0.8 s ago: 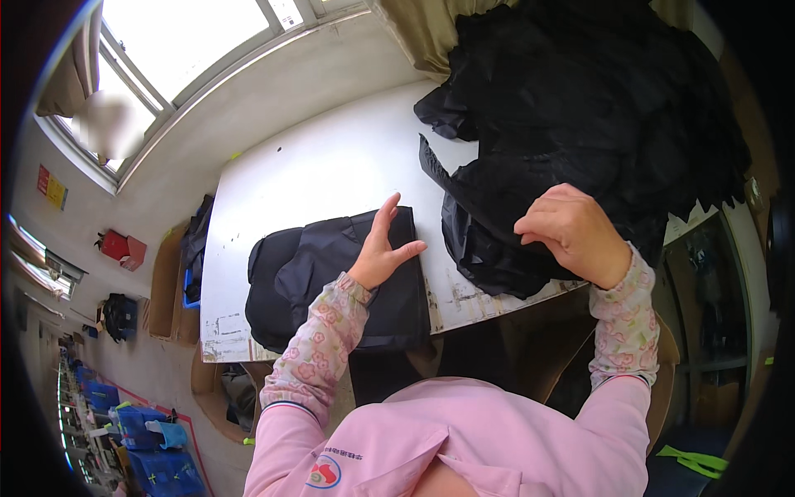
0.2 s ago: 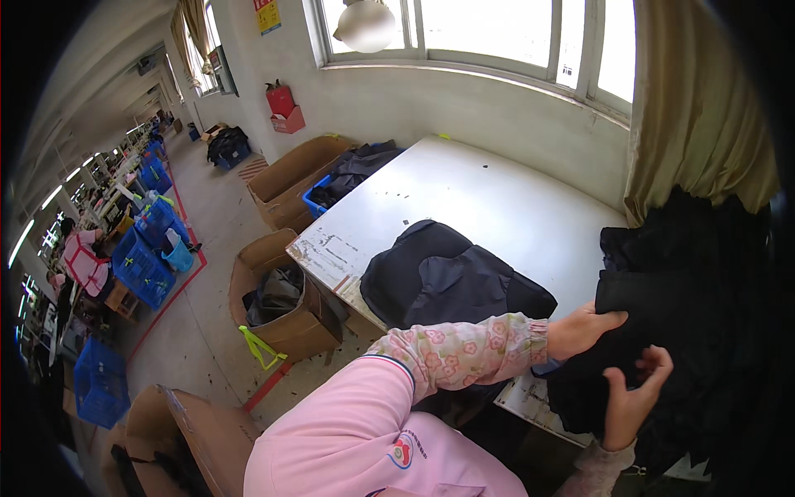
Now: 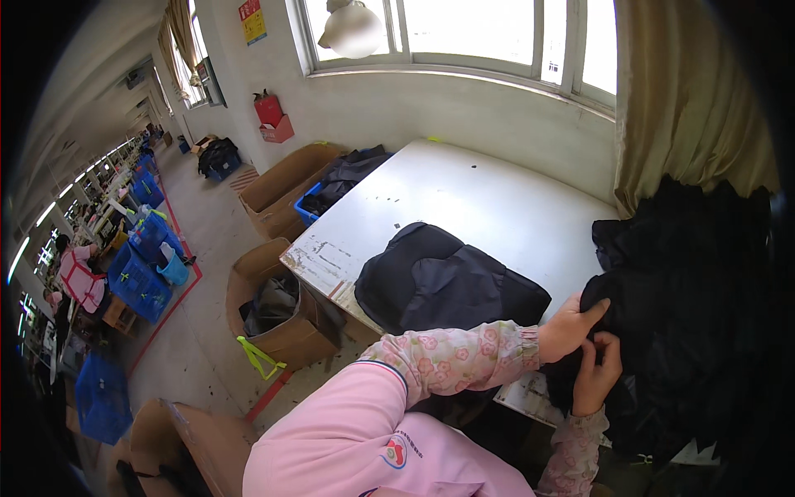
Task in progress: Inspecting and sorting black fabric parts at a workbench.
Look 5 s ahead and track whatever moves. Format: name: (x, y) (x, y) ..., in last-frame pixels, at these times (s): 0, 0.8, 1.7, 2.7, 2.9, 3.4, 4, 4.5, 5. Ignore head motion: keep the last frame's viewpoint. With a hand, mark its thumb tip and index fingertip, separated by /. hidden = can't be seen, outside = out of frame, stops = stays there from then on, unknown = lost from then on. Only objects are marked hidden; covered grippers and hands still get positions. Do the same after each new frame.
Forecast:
black fabric cover with mesh panels: (615, 338) (558, 361) (565, 361) (641, 348) (619, 331) (614, 337) (531, 277) (472, 286) (457, 302)
left hand: (609, 299)/(616, 300) (559, 325)/(578, 319) (564, 292)/(573, 301) (551, 352)/(566, 363) (554, 332)/(569, 344) (517, 272)/(521, 281) (513, 363)/(524, 373) (388, 235)/(390, 221) (475, 381)/(495, 347)
right hand: (586, 344)/(598, 339) (572, 396)/(582, 351) (589, 361)/(612, 342) (742, 287)/(731, 269) (718, 285)/(707, 270) (715, 306)/(709, 287) (618, 115)/(610, 132) (537, 328)/(557, 312) (538, 348)/(550, 340)

